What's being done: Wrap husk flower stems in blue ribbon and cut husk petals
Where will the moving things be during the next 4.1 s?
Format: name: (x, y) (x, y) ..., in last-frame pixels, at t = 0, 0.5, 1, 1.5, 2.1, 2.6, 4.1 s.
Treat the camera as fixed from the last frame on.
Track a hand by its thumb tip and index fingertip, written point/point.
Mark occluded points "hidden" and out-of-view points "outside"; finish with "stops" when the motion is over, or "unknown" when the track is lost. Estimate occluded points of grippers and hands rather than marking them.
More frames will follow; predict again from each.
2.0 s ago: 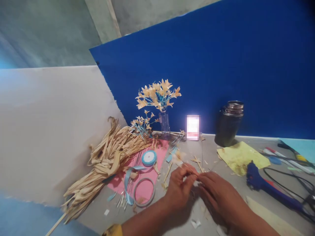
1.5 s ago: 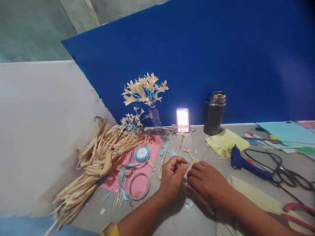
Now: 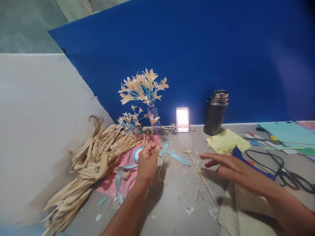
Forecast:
husk flower on thin stem: (153, 126) (160, 131) (167, 134) (187, 141) (156, 134) (171, 130) (199, 139)
light blue ribbon strip: (178, 158) (178, 158) (178, 158) (179, 157) (179, 157) (190, 167) (202, 161)
left hand: (160, 145)/(159, 152) (169, 149)/(168, 156) (177, 155)/(173, 163) (192, 171)/(189, 165) (166, 155)/(165, 167) (183, 152)/(184, 158) (205, 167)/(200, 162)
right hand: (214, 159)/(208, 163) (206, 206)/(208, 216) (204, 148)/(203, 150) (187, 160)/(188, 168) (192, 159)/(188, 156) (199, 155)/(195, 157) (203, 152)/(207, 158)

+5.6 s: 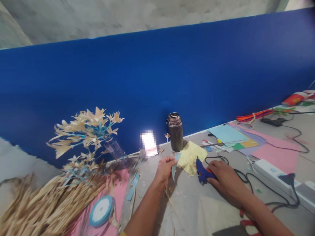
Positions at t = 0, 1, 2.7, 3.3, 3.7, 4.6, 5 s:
husk flower on thin stem: (167, 141) (173, 144) (182, 145) (182, 146) (175, 139) (155, 167) (157, 167)
light blue ribbon strip: (175, 164) (181, 169) (178, 159) (178, 160) (181, 158) (173, 192) (175, 192)
dark blue hot glue gun: (205, 173) (204, 166) (190, 160) (191, 161) (204, 156) (207, 172) (207, 172)
left hand: (179, 159)/(176, 162) (184, 165)/(182, 166) (177, 163)/(176, 164) (177, 164)/(176, 165) (178, 160)/(176, 164) (174, 183)/(174, 193) (157, 195)/(163, 191)
right hand: (210, 177)/(208, 172) (204, 173)/(203, 177) (190, 162)/(192, 166) (192, 164)/(195, 168) (202, 160)/(207, 162) (174, 183)/(180, 190) (176, 179)/(181, 187)

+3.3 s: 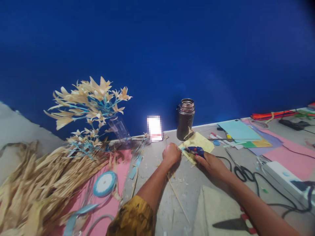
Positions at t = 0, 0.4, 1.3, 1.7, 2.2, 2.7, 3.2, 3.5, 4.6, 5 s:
husk flower on thin stem: (188, 136) (182, 128) (163, 154) (164, 154) (181, 161) (182, 163) (182, 163) (182, 162) (176, 169) (176, 169)
light blue ribbon strip: (182, 149) (186, 148) (180, 181) (180, 181) (180, 184) (182, 185) (183, 185) (185, 183) (186, 199) (188, 203)
dark blue hot glue gun: (196, 151) (210, 149) (218, 166) stops
left hand: (180, 152)/(179, 153) (183, 149)/(180, 153) (184, 173)/(180, 182) (163, 181)/(167, 178) (179, 190)/(174, 195) (180, 190)/(176, 196) (182, 192)/(177, 197) (186, 193)/(182, 199) (180, 173)/(177, 176) (182, 175)/(178, 176)
right hand: (197, 155)/(199, 159) (207, 152)/(212, 155) (183, 172)/(187, 179) (183, 168)/(187, 177) (180, 171)/(185, 177) (181, 171)/(184, 174) (182, 172)/(184, 173) (181, 175)/(185, 174) (178, 183)/(181, 182) (176, 185)/(182, 185)

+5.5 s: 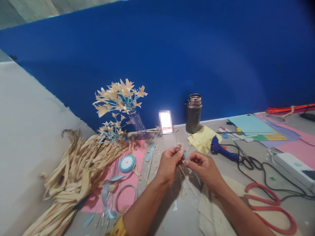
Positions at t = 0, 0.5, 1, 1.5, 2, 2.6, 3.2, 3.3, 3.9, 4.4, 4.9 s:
husk flower on thin stem: (181, 149) (182, 149) (182, 148) (180, 150) (179, 150) (181, 149) (181, 150) (178, 149) (179, 144) (178, 145) (177, 137)
light blue ribbon strip: (187, 159) (195, 175) (187, 157) (184, 159) (184, 159) (187, 160) (195, 175) (186, 165) (182, 162) (184, 157) (186, 159)
left hand: (186, 151)/(183, 155) (187, 152)/(183, 156) (185, 152)/(184, 154) (183, 152)/(184, 157) (184, 152)/(179, 155) (181, 153)/(182, 156) (188, 160)/(184, 159) (184, 157)/(180, 158) (183, 154)/(182, 154) (187, 158)/(181, 160) (187, 152)/(180, 154)
right hand: (185, 162)/(188, 164) (184, 163)/(187, 166) (185, 161)/(189, 166) (184, 164)/(186, 167) (184, 163)/(184, 166) (187, 161)/(185, 165) (186, 162)/(188, 168) (186, 161)/(187, 162) (182, 167)/(186, 170) (189, 159)/(191, 169) (221, 153)/(222, 149)

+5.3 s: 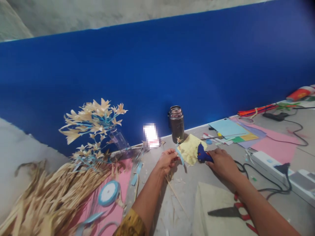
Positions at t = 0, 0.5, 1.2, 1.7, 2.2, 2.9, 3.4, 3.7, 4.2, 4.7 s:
husk flower on thin stem: (178, 144) (174, 141) (181, 144) (182, 144) (181, 144) (174, 138) (167, 139) (169, 139) (174, 139) (174, 142)
light blue ribbon strip: (181, 158) (177, 153) (180, 153) (181, 153) (181, 152) (178, 148) (175, 152) (176, 150) (178, 153) (183, 157)
dark blue hot glue gun: (205, 155) (215, 141) (200, 155) (199, 154) (203, 153) (206, 165) stops
left hand: (181, 152)/(175, 154) (177, 151)/(173, 153) (182, 154)/(177, 156) (182, 156)/(178, 157) (182, 156)/(177, 156) (180, 147)/(177, 150) (174, 149)/(172, 152) (176, 150)/(174, 152) (179, 152)/(176, 154) (180, 155)/(177, 155)
right hand: (209, 161)/(208, 154) (213, 147)/(210, 152) (199, 161)/(198, 166) (199, 161)/(200, 168) (200, 158)/(201, 164) (183, 166)/(186, 171) (174, 167)/(177, 170) (176, 166)/(179, 173) (175, 169)/(179, 176) (176, 170)/(182, 176)

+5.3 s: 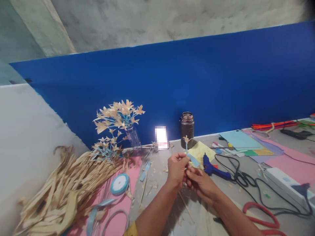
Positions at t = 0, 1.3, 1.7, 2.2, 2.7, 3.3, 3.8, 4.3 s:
husk flower on thin stem: (187, 144) (172, 154) (187, 164) (194, 168) (191, 166) (193, 167) (194, 169) (180, 159)
light blue ribbon strip: (193, 160) (174, 168) (189, 181) (195, 187) (193, 188) (193, 187) (195, 187) (182, 180)
left hand: (191, 156)/(186, 157) (176, 169)/(172, 171) (181, 176)/(181, 177) (189, 182)/(189, 181) (189, 182)/(190, 181) (187, 181)/(191, 180) (190, 183)/(189, 183) (180, 173)/(180, 172)
right hand: (186, 171)/(187, 178) (189, 170)/(190, 177) (191, 171)/(190, 166) (191, 170)/(193, 171) (191, 171)/(189, 165) (190, 170)/(193, 172) (192, 169)/(194, 171) (184, 180)/(187, 186)

